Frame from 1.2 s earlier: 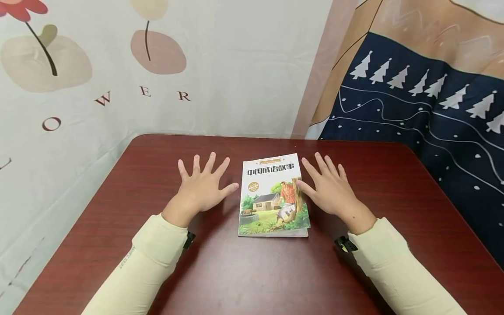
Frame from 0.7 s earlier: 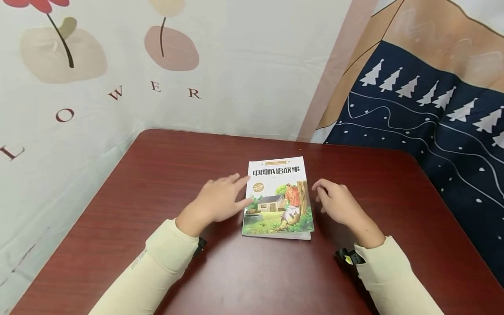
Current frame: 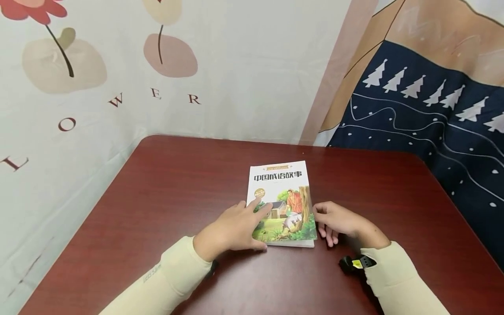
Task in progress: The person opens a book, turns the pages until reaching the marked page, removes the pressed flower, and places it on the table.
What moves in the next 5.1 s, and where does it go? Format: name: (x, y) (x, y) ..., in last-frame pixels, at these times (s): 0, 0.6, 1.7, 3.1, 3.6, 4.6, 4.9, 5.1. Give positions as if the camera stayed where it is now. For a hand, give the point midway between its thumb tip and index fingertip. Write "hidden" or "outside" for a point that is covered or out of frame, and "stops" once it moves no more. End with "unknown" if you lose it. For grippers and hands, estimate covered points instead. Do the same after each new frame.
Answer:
illustrated Chinese storybook: (280, 204) (280, 203) (279, 200) (278, 199) (275, 199) (272, 198) (266, 196) (262, 196)
left hand: (264, 225) (265, 224) (264, 221) (264, 200) (258, 198) (247, 180) (235, 173) (227, 172)

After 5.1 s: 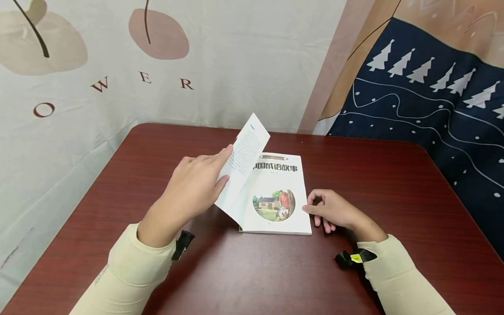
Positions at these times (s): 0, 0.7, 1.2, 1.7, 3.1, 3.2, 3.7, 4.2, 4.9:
illustrated Chinese storybook: (260, 189) (250, 187) (247, 187) (247, 187) (242, 186) stops
left hand: (222, 163) (206, 167) (199, 175) (203, 184) (257, 210) stops
right hand: (299, 210) (300, 211) (300, 212) (300, 212) (294, 203) (294, 203) (295, 203) (296, 199) (296, 199)

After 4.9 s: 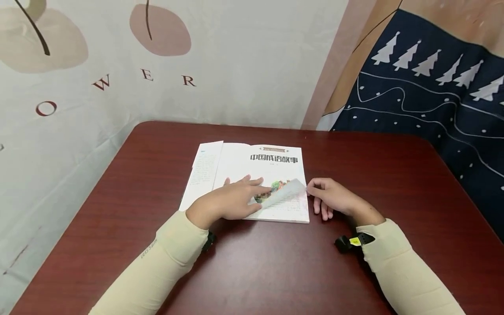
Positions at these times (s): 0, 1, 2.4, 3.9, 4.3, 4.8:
left hand: (260, 198) (260, 178) (254, 188) (245, 187) (254, 193) (261, 203)

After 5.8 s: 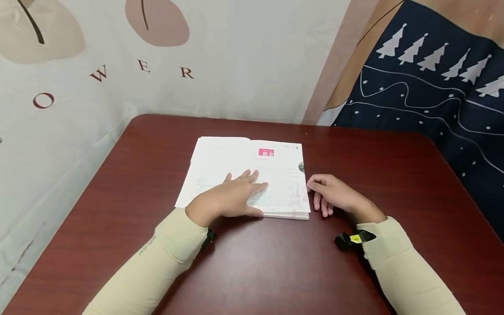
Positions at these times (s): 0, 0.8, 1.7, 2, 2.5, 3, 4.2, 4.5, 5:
left hand: (259, 200) (256, 195) (254, 169) (256, 173) (254, 184) (255, 189) (252, 186) stops

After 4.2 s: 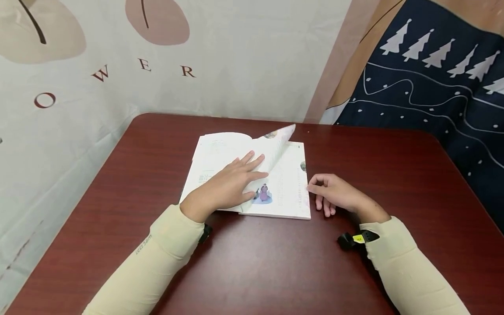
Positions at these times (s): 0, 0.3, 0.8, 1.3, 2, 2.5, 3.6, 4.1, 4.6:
left hand: (254, 185) (253, 184) (252, 183) (249, 179) (242, 175) (242, 178) (245, 182) (245, 181) (249, 184)

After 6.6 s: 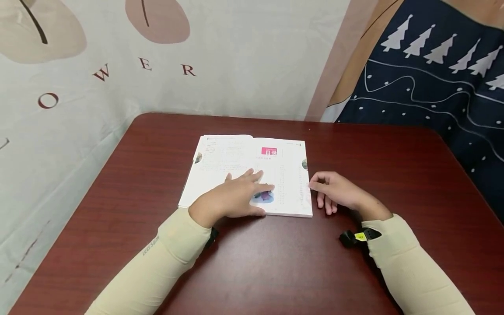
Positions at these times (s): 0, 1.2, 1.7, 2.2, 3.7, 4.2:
left hand: (263, 201) (260, 198) (260, 193) (262, 186) (264, 189) (261, 184)

